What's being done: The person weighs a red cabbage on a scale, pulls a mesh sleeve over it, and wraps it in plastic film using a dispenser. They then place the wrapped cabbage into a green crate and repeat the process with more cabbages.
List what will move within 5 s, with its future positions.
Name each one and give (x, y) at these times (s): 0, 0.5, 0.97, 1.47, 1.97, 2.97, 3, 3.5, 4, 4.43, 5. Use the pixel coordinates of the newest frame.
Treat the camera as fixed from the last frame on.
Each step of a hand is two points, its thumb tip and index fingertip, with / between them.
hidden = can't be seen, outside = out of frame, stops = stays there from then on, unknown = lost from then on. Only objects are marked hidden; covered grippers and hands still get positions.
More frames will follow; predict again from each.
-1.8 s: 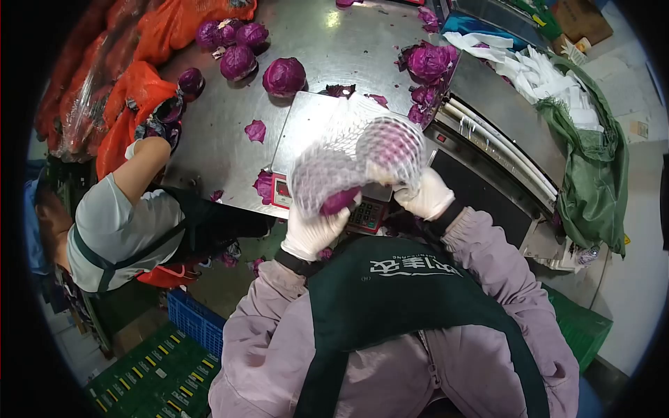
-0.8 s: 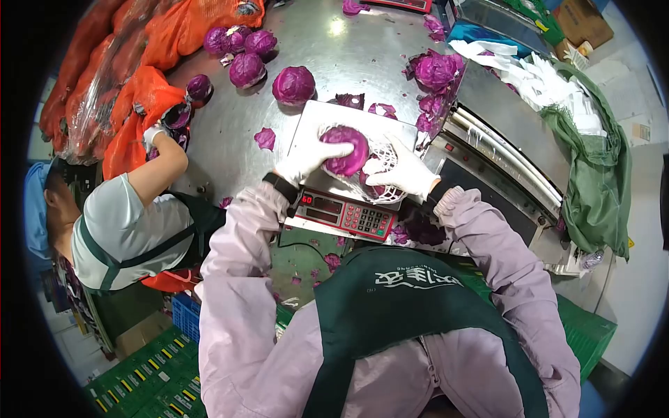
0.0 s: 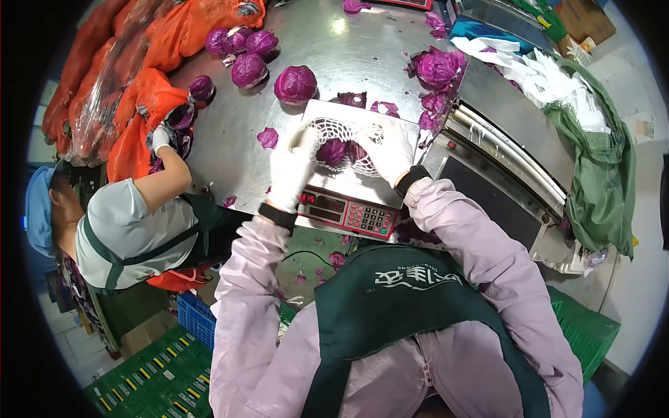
pair of red cabbages in white mesh sleeve: (346, 145) (348, 144) (351, 153) (351, 146) (369, 162) (542, 125) (543, 125) (567, 132) (567, 132) (568, 124) (575, 129)
clear plastic film sheet: hidden hidden hidden hidden hidden hidden hidden (540, 167) (600, 179) (548, 133) (555, 134)
left hand: (313, 137)/(307, 123) (339, 137)/(318, 109) (314, 137)/(305, 125) (309, 119)/(314, 112) (340, 133)/(334, 126) (555, 98)/(547, 92) (555, 98)/(547, 91) (500, 137)/(517, 147) (581, 114)/(580, 111) (525, 121)/(539, 104) (557, 112)/(546, 123)
right hand: (357, 139)/(378, 122) (355, 135)/(357, 117) (364, 117)/(363, 113) (366, 167)/(376, 127) (386, 158)/(390, 146) (547, 137)/(538, 150) (548, 137)/(538, 150) (563, 197)/(560, 190) (613, 211)/(610, 208) (561, 147)/(569, 127) (559, 148)/(548, 157)

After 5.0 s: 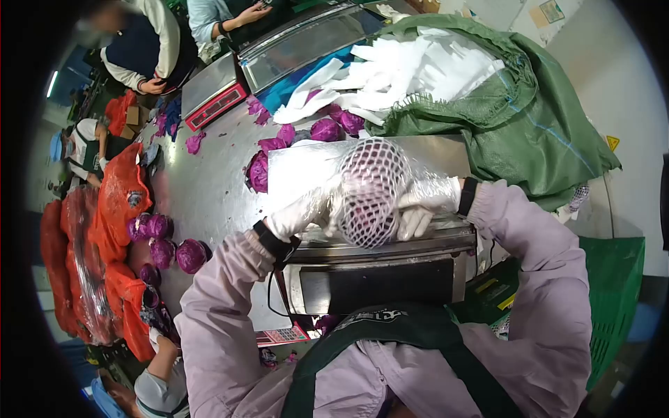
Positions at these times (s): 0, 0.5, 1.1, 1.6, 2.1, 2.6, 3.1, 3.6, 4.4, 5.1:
pair of red cabbages in white mesh sleeve: (371, 192) (362, 167) (356, 305) (344, 338) (356, 330) (385, 394) (379, 375) (491, 361) hidden hidden
clear plastic film sheet: (371, 194) (365, 175) (361, 294) (364, 321) (383, 324) (418, 410) (370, 365) (475, 351) hidden hidden
left hand: (340, 183)/(343, 200) (331, 179)/(331, 136) (304, 304)/(341, 324) (266, 327)/(288, 330) (348, 314)/(361, 318) (392, 386)/(414, 351) (364, 387)/(364, 377) (436, 328)/(427, 324) (384, 331)/(387, 322) (185, 269)/(182, 265)
right hand: (393, 199)/(390, 215) (397, 178)/(390, 133) (430, 296)/(406, 310) (463, 293)/(455, 295) (456, 312)/(450, 315) outside (365, 353)/(363, 341) (504, 341)/(493, 329) (541, 304)/(537, 296) (300, 176)/(300, 170)

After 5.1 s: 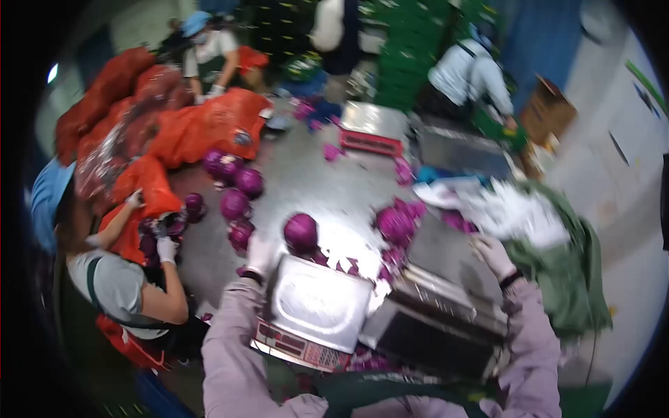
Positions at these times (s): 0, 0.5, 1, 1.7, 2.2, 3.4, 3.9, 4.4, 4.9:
large red cabbage: (301, 232) (337, 225) (326, 224) (317, 311) (313, 313) (310, 298) (321, 307) (333, 312) (326, 310)
white foam mesh sleeve: hidden (437, 200) (481, 191) (466, 307) (424, 384) (304, 355) (307, 366) (312, 372) (306, 370)
left hand: (278, 239)/(274, 233) (353, 229)/(332, 210) (327, 204)/(329, 211) (335, 313)/(307, 286) (393, 362)/(396, 356) (309, 310)/(293, 283) (333, 329)/(313, 298) (341, 332)/(326, 302) (334, 328)/(319, 296)
right hand: (475, 241)/(470, 238) (459, 208)/(464, 204) (520, 177)/(519, 162) (432, 318)/(419, 313) (414, 345)/(404, 338) (325, 304)/(327, 282) (339, 319)/(336, 297) (347, 319)/(352, 310) (346, 318)/(354, 317)

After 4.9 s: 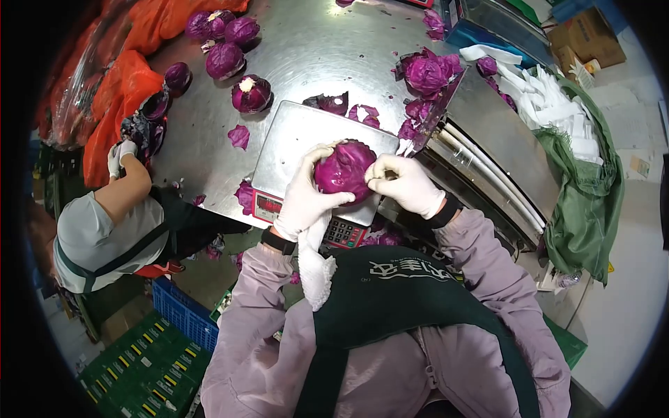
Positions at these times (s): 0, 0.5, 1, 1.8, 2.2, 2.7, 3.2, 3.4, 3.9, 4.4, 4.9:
large red cabbage: (345, 172) (338, 163) (331, 158) (320, 152) (322, 155) (323, 157) (326, 159) (328, 159) (340, 170) (325, 163) (326, 159)
white foam mesh sleeve: (315, 261) (292, 248) (264, 231) (284, 228) (290, 235) (292, 239) (297, 242) (297, 244) (309, 257) (296, 249) (295, 241)
left hand: (352, 199)/(333, 153) (339, 181)/(323, 140) (313, 169)/(308, 134) (315, 142)/(314, 122) (318, 147)/(318, 125) (319, 151)/(317, 128) (323, 157)/(321, 130) (326, 160)/(322, 132) (340, 183)/(332, 146) (318, 166)/(311, 138) (317, 157)/(315, 131)
right hand: (371, 185)/(382, 184) (360, 182)/(359, 173) (390, 128)/(408, 87) (345, 156)/(341, 145) (348, 171)/(341, 154) (348, 173)/(349, 153) (343, 174)/(345, 161) (345, 176)/(350, 164) (358, 194)/(361, 182) (361, 200)/(359, 196) (362, 152)/(361, 150)

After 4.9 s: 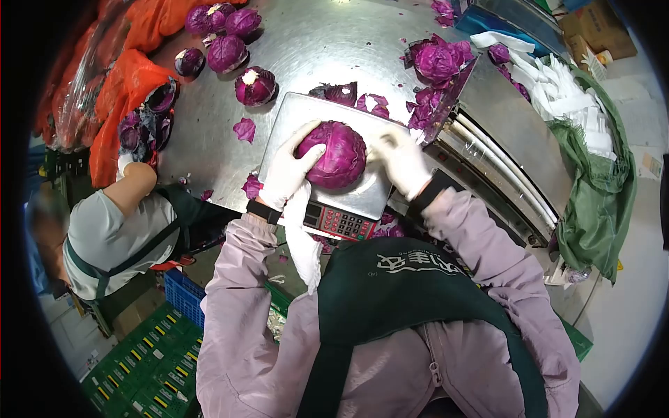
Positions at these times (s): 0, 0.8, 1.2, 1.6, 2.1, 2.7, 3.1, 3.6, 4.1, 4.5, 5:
large red cabbage: (331, 155) (329, 145) (331, 145) (332, 144) (340, 140) (353, 142) (340, 146) (329, 147) (331, 144) (329, 150) (343, 146)
white foam mesh sleeve: (302, 238) (286, 215) (284, 215) (282, 215) (278, 209) (291, 230) (305, 229) (303, 232) (288, 231) (299, 234) (311, 236)
left hand: (323, 152)/(320, 125) (320, 130)/(324, 115) unknown
right hand: (370, 146)/(369, 143) (354, 157)/(360, 154) (374, 165)/(379, 162) (348, 150)/(361, 137) (386, 100)/(383, 106) (395, 82)/(399, 81) (349, 148)/(356, 152) (341, 146)/(355, 156) (352, 133)/(361, 142) (367, 137)/(369, 133) (351, 171)/(355, 166)

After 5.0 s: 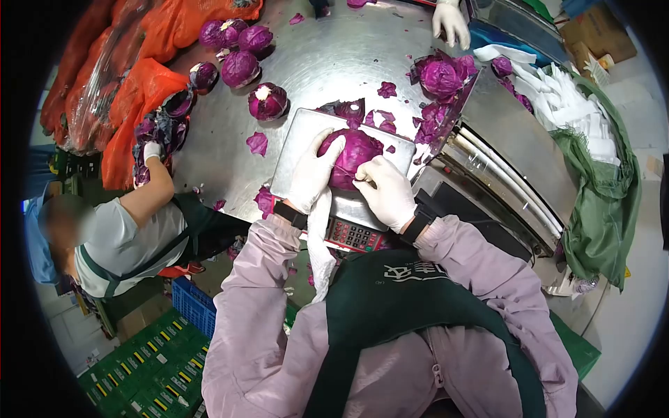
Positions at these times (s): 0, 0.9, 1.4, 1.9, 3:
large red cabbage: (350, 159) (337, 153) (340, 61) (292, 13) (292, 13)
white foam mesh sleeve: (320, 245) (322, 223) (375, 110) (290, 122) (286, 306)
red digital scale with steel platform: (342, 181) (342, 181) (342, 181) (342, 181) (322, 215)
left hand: (341, 143)/(332, 131) (319, 140)/(328, 136) (348, 63)/(351, 66) (260, 67)/(268, 65) (288, 248)/(280, 232)
right hand: (359, 183)/(362, 178) (347, 171)/(365, 144) (360, 46)/(352, 68) (341, 100)/(327, 94) (387, 116)/(417, 116)

